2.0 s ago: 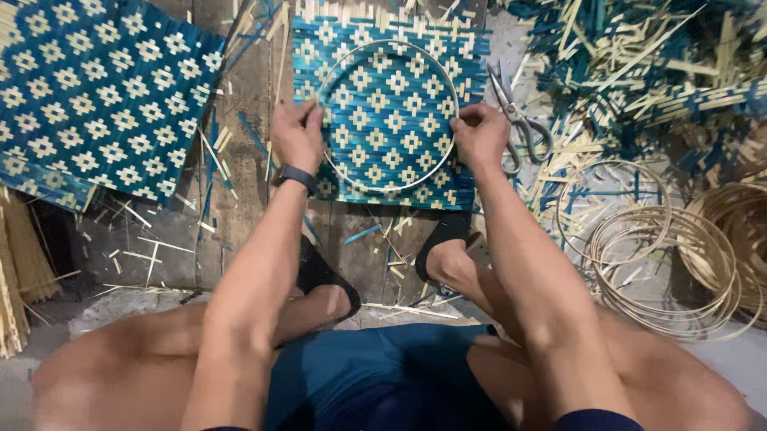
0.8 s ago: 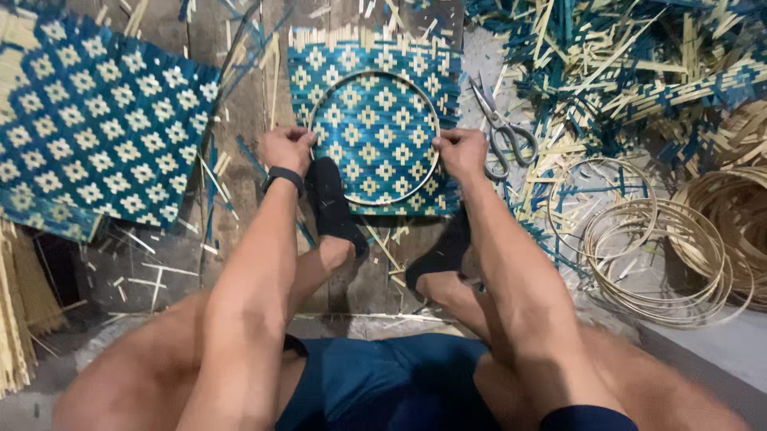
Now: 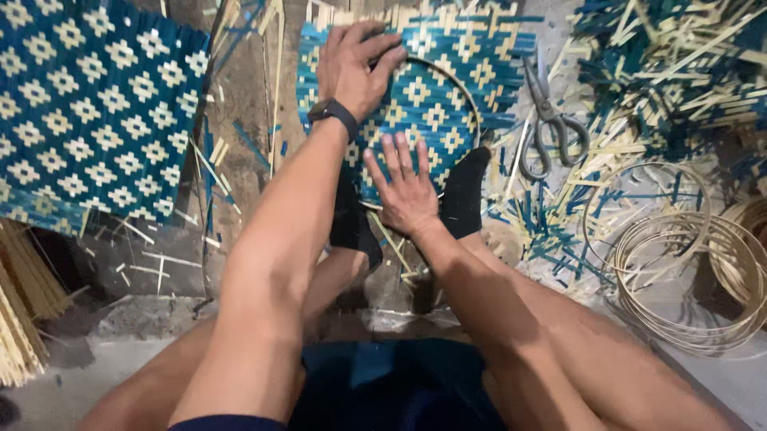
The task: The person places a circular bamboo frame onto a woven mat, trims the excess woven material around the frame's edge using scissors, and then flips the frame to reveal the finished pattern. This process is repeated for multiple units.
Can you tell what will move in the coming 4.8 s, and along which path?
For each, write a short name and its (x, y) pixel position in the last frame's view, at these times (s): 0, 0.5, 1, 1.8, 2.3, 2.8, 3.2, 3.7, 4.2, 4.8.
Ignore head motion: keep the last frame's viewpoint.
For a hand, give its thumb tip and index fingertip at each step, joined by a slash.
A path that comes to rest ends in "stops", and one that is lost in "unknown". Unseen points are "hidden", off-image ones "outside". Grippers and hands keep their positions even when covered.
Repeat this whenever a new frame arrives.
blue and cream woven mat: (405, 114) (408, 136) (403, 148) (394, 156) (377, 138) (418, 169) (403, 149) (427, 139) (438, 153) (438, 151)
thin bamboo hoop: (410, 134) (405, 144) (402, 149) (396, 156) (377, 142) (417, 172) (399, 155) (423, 141) (437, 156) (437, 154)
round wooden mold: hidden hidden hidden hidden hidden (417, 171) (399, 150) (423, 139) (437, 153) (438, 151)
large metal scissors: (548, 117) (548, 117) (548, 117) (548, 117) (548, 117) (536, 133) (518, 147) (521, 222) (503, 188) (548, 143)
left hand: (398, 61)/(394, 47) (405, 56)/(396, 65) (399, 62)/(387, 72) (329, 98)/(331, 120) (358, 98)/(304, 91) (340, 213)/(358, 192) (436, 146)/(356, 130) (455, 144)/(391, 105) (464, 164)/(411, 114) (466, 172)/(422, 115)
right hand: (381, 194)/(366, 151) (434, 68)/(435, 64) (447, 83)/(447, 101) (340, 88)/(362, 86) (586, 86)/(596, 82) (551, 178)/(560, 174) (521, 181)/(538, 166) (513, 237)/(523, 218) (500, 196)/(513, 188) (520, 168)/(548, 147)

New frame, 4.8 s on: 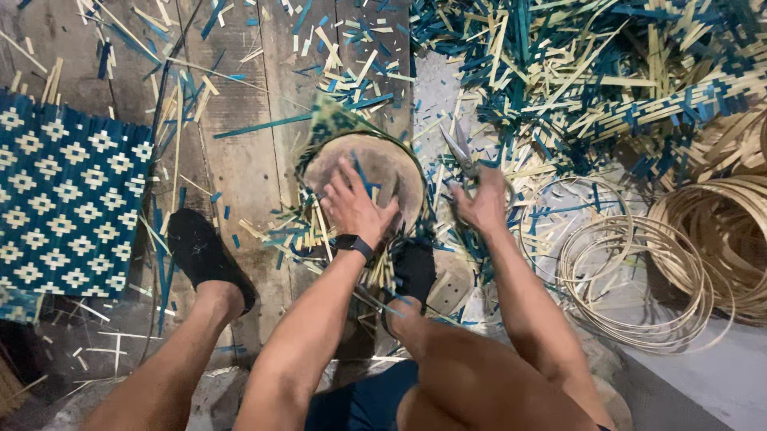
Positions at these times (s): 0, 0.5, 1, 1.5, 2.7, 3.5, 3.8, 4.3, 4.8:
blue and cream woven mat: (363, 188) (365, 193) (370, 192) (364, 191) (359, 202) (352, 204) (349, 205) stops
thin bamboo hoop: (363, 190) (366, 195) (370, 194) (364, 194) (360, 206) (353, 206) (350, 207) stops
round wooden mold: (364, 188) (366, 194) (373, 192) (367, 191) (360, 206) (354, 206) (350, 207) stops
large metal scissors: (470, 168) (469, 175) (477, 202) (435, 186) (410, 161) (414, 176) (422, 171) (430, 172) (436, 175)
left hand: (395, 203)/(342, 159) (396, 212)/(352, 160) (391, 223)/(365, 163) (399, 207)/(356, 166) (384, 246)/(389, 189) (392, 219)/(353, 178) (386, 231)/(357, 183) (372, 246)/(367, 190) (382, 218)/(336, 177)
right hand: (448, 192)/(470, 171) (411, 194)/(429, 193) (472, 232)/(477, 216) (444, 201)/(458, 185) (441, 177)/(448, 165) (425, 185)/(438, 167) (442, 180)/(449, 163) (440, 170)/(451, 160) (450, 186)/(458, 178)

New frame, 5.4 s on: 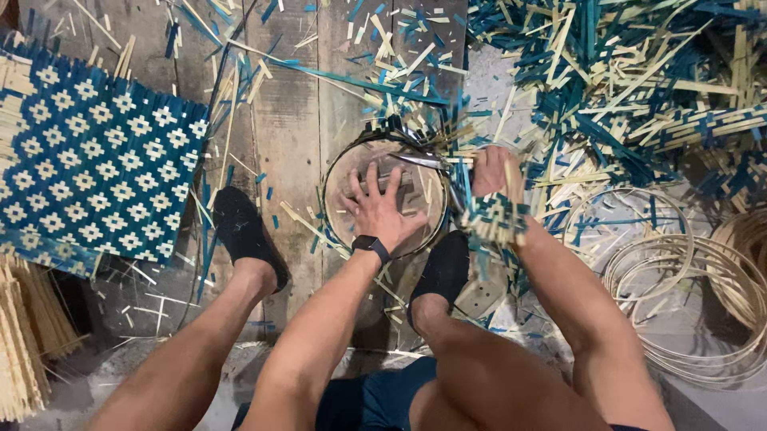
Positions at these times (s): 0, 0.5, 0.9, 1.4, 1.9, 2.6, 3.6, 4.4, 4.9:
large metal scissors: (441, 165) (440, 159) (438, 158) (433, 162) (450, 174) hidden (601, 187) (494, 219) (469, 172)
left hand: (424, 218)/(400, 170) (413, 228)/(403, 175) (403, 247)/(418, 192) (410, 203)/(366, 162) (407, 221)/(389, 163) (400, 239)/(417, 189) (425, 193)/(377, 156) (423, 190)/(356, 157) (410, 231)/(395, 160)
right hand: (481, 174)/(484, 159) (481, 162)/(478, 143) (460, 175)/(468, 151) (456, 181)/(474, 155) (461, 182)/(480, 162) (469, 177)/(472, 157) (585, 178)/(593, 182) (491, 228)/(515, 216) (485, 186)/(500, 171)

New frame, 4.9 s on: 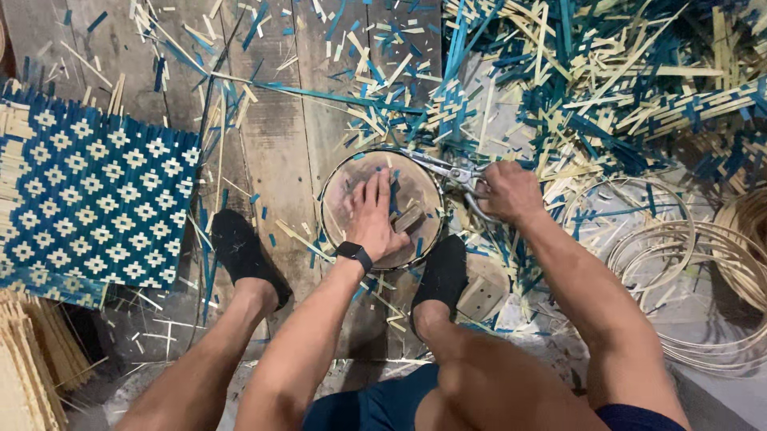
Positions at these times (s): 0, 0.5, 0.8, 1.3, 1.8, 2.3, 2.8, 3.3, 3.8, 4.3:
blue and cream woven mat: (382, 208) (381, 209) (379, 212) (384, 209) (387, 203) hidden hidden hidden hidden (439, 135)
thin bamboo hoop: (382, 208) (381, 209) (379, 212) (384, 209) (387, 203) (402, 197) (432, 152) (432, 147) (426, 157) (443, 131)
round wooden mold: (382, 208) (381, 209) (379, 212) (384, 209) (390, 204) (403, 197) (427, 149) (423, 141) (417, 144) (448, 128)
large metal scissors: (458, 176) (474, 161) (440, 163) (482, 188) (511, 163) (530, 143) (552, 121) stops
left hand: (404, 238)/(383, 170) (395, 250)/(397, 177) (377, 247)/(409, 188) (411, 230)/(374, 169) (395, 176)/(368, 142) (422, 137)/(408, 132) (376, 121)/(365, 122) (395, 146)/(377, 136) (402, 167)/(382, 145) (409, 163)/(381, 138)
right hand: (476, 189)/(489, 173) (478, 181)/(498, 165) (464, 174)/(476, 157) (484, 203)/(509, 179) (502, 186)/(531, 174) (451, 179)/(457, 180) (484, 165)/(493, 162) (482, 147)/(491, 145) (470, 143)/(495, 126) (469, 118)/(437, 113)

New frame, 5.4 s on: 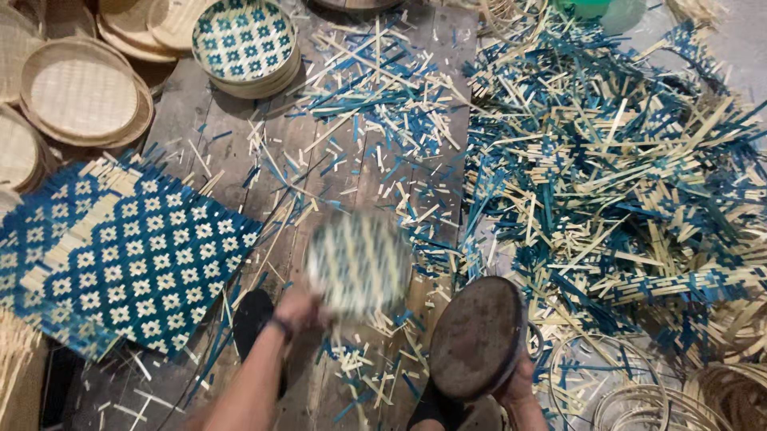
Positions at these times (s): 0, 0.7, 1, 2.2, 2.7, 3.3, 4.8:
blue and cream woven mat: (357, 263) (348, 114) stops
thin bamboo hoop: (357, 263) (348, 114) stops
round wooden mold: (478, 338) (369, 305) (379, 300) hidden hidden hidden hidden
blue and cream woven mat: (144, 263) (144, 263) (135, 255) (384, 289) (396, 265) stops
thin bamboo hoop: hidden hidden hidden hidden (603, 395) (641, 324) (502, 349)
left hand: (319, 283)/(323, 279) (318, 292)/(308, 282) (216, 301)/(178, 271) (314, 310)/(306, 306) (371, 320)/(359, 306) outside (406, 254)/(414, 269)
right hand: (518, 344)/(495, 321) (423, 323)/(409, 325) (428, 344)/(422, 344) (428, 323)/(429, 313) (559, 412)/(568, 411) (615, 346)/(621, 340) (475, 262)/(491, 238)

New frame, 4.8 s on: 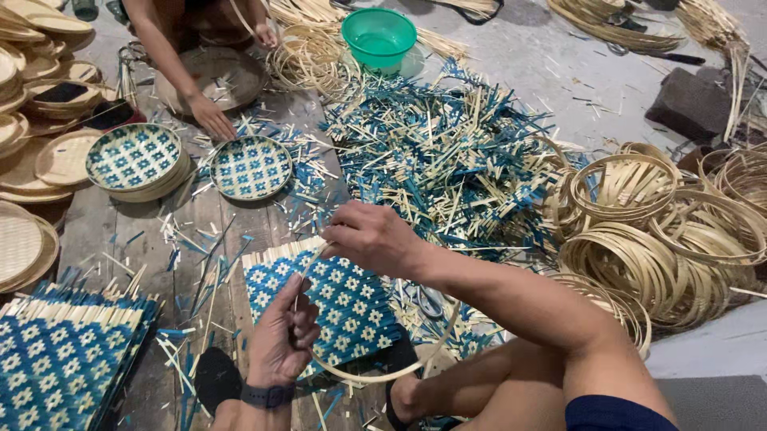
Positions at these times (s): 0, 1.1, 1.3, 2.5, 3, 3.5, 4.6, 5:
blue and cream woven mat: (321, 305) (321, 305) (321, 305) (321, 305) (321, 305) (321, 305) (309, 277) (313, 292)
thin bamboo hoop: (378, 311) (297, 268) (298, 281) (331, 334) (332, 341) (335, 344) (335, 334) (333, 343)
left hand: (292, 281)/(305, 290) (224, 271)/(239, 275) (216, 280)/(234, 284) (285, 355)/(276, 352) (284, 362)/(278, 360) (287, 368)/(282, 364) (318, 302)/(318, 298) (317, 305)/(315, 320)
right hand: (328, 258)/(329, 238) (348, 225)/(341, 226) (364, 221)/(349, 237) (374, 316)/(374, 307) (372, 317)/(376, 312) (376, 323)/(378, 318) (334, 339)/(325, 315) (333, 305)/(332, 305)

